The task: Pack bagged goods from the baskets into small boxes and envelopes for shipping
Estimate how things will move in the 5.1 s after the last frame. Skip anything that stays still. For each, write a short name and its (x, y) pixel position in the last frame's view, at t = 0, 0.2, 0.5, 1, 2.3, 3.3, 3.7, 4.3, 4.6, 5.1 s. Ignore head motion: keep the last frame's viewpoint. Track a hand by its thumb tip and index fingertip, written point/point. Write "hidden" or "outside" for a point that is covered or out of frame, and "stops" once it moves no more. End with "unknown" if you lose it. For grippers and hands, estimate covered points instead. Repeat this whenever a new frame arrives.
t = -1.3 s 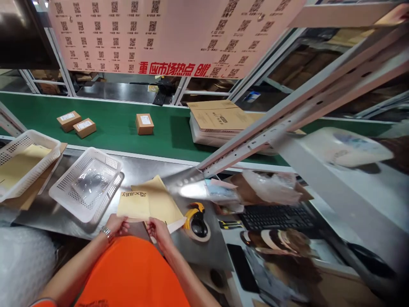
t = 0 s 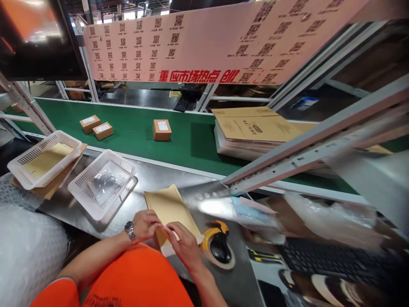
yellow padded envelope with printed logo: (164, 230) (171, 230) (175, 235) (167, 220) (166, 223) (163, 225) (165, 229) (165, 229) (165, 234) (163, 249)
left hand: (160, 223)/(163, 227) (157, 213)/(160, 216) (179, 227)/(182, 232) (160, 206)/(160, 210) (167, 222)/(167, 221) (164, 219)/(158, 224) (163, 222)/(161, 226) (162, 224)/(165, 228) (163, 229)/(165, 232) (161, 244)/(160, 249)
right hand: (168, 228)/(165, 230) (184, 239)/(182, 240) (181, 245)/(182, 236) (184, 240)/(189, 233) (171, 221)/(166, 224) (168, 220)/(165, 227) (170, 223)/(168, 231) (169, 228)/(167, 225) (172, 232)/(167, 228) (171, 250)/(165, 248)

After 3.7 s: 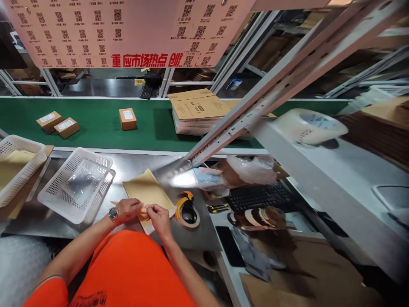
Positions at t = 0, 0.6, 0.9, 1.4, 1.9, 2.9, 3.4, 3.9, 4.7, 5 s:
yellow padded envelope with printed logo: (143, 212) (143, 213) (144, 217) (144, 231) (144, 232) (147, 229) (143, 225) (139, 224) (141, 230) (142, 229)
left hand: (142, 206)/(140, 211) (141, 209)/(144, 212) (142, 213)/(144, 215) (142, 227)/(141, 232) (143, 229)/(142, 233) (147, 229)/(150, 231) (132, 221)/(136, 220) (139, 221)/(141, 212) (138, 228)/(142, 226) (139, 231)/(142, 234)
right hand: (146, 206)/(146, 214) (146, 211)/(144, 209) (149, 214)/(145, 211) (150, 230)/(144, 230) (152, 234)/(146, 230) (149, 228)/(146, 232) (160, 225)/(157, 229) (146, 223)/(140, 222) (152, 234)/(143, 230) (153, 237)/(144, 232)

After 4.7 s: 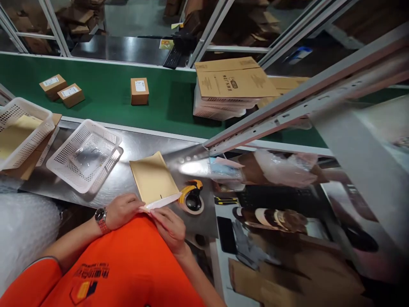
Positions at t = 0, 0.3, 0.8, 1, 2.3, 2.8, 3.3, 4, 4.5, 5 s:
left hand: (142, 209)/(146, 206) (143, 212)/(145, 214) (144, 217)/(147, 215) (143, 217)/(145, 219) (141, 216)/(143, 217) (143, 214)/(145, 213) (142, 210)/(145, 214) (139, 210)/(145, 214) (144, 211)/(144, 209) (145, 216)/(147, 210)

